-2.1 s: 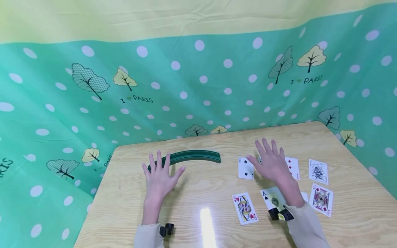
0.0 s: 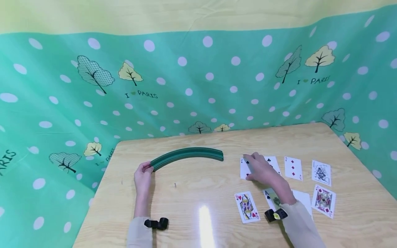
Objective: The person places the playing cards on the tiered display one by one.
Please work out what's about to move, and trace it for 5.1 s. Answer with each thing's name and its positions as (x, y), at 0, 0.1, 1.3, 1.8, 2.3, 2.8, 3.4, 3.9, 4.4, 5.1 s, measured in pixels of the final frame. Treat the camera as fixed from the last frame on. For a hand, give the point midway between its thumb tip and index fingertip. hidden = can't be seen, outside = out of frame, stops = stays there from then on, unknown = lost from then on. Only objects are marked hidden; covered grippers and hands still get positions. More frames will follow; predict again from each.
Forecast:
two of spades playing card: (249, 168) (249, 168) (249, 148) (242, 135) (240, 138) (232, 141) (228, 144) (218, 146) (215, 146) (214, 147)
right hand: (243, 168) (243, 167) (251, 141) (247, 129) (243, 127) (235, 131) (230, 133) (220, 134) stops

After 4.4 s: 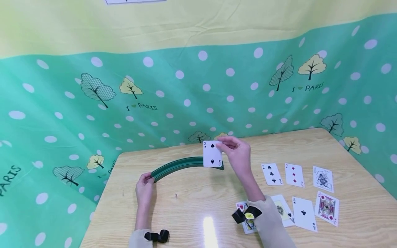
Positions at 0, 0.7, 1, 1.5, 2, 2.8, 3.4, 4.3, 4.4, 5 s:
two of spades playing card: (213, 154) (211, 154) (211, 155) (211, 155) (209, 150) (201, 149) (189, 146) (176, 153) (174, 154) (165, 160)
right hand: (216, 142) (216, 144) (214, 144) (213, 144) (210, 140) (198, 139) (187, 142) (172, 150) (170, 151) (161, 156)

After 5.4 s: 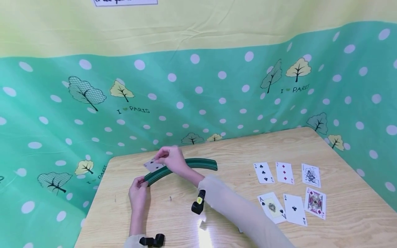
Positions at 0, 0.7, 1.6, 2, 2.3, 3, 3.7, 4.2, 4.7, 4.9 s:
two of spades playing card: (154, 165) (148, 169) stops
right hand: (151, 161) (145, 165) (142, 166) (145, 165) (148, 161) (232, 143) (261, 152) (260, 160) (259, 169) (259, 170)

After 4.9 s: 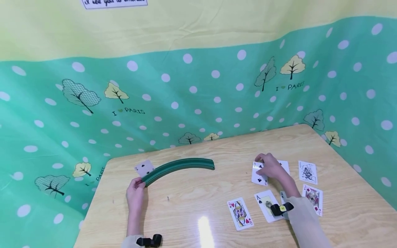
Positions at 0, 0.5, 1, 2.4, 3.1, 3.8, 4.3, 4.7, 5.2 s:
three of clubs playing card: (260, 173) (259, 169) (258, 160) (253, 144) (224, 131) (205, 140) (195, 146) (188, 150) (175, 154)
right hand: (255, 168) (255, 161) (256, 151) (257, 136) (231, 127) (210, 130) (197, 133) (187, 137) (177, 142)

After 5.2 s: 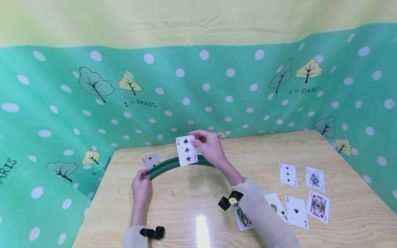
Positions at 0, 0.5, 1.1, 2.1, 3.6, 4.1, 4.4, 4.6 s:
three of clubs playing card: (187, 150) (180, 154) (175, 159) (168, 163) (161, 166) stops
right hand: (187, 138) (181, 144) (176, 151) (168, 157) (160, 162) (159, 163) stops

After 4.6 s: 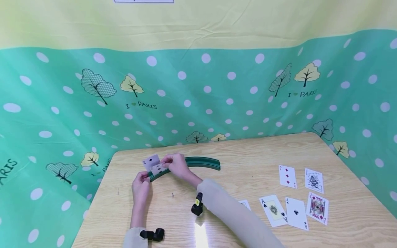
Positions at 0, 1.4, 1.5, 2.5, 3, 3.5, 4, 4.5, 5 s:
black-and-white joker playing card: (314, 180) (314, 180) (314, 180) (314, 180) (314, 180) (314, 180) (314, 180) (316, 179) (314, 171)
right hand: (158, 165) (204, 163) (212, 162) (275, 146) (287, 148) (301, 156) (317, 166) (319, 174) (315, 164)

